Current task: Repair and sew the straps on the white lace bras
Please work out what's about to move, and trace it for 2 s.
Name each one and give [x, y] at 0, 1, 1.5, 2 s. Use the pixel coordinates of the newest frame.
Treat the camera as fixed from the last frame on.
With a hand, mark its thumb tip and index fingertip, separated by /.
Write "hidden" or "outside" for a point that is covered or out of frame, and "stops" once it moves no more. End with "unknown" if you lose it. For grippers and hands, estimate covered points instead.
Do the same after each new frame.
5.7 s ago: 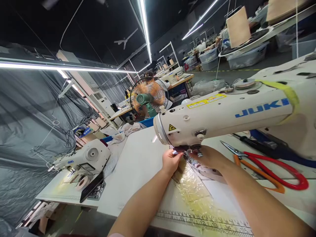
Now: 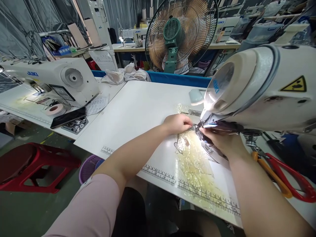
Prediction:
left hand: [189, 126]/[191, 127] [191, 127]/[195, 128] [190, 129]/[197, 129] [188, 131]/[199, 131]

